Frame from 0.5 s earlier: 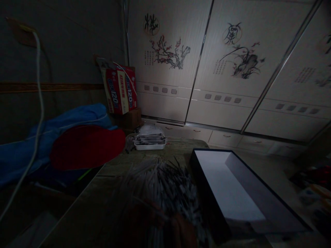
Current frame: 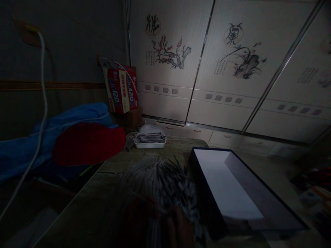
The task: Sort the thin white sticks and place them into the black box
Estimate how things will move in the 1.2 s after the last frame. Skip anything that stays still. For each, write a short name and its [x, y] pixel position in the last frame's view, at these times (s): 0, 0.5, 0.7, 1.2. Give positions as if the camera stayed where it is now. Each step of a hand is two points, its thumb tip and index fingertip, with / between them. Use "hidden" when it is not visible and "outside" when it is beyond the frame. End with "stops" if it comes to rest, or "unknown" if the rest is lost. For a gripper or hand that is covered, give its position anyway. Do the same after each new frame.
right hand: [170, 217]/[165, 217] [167, 220]/[164, 224] [168, 220]/[163, 219] [168, 220]/[163, 224]

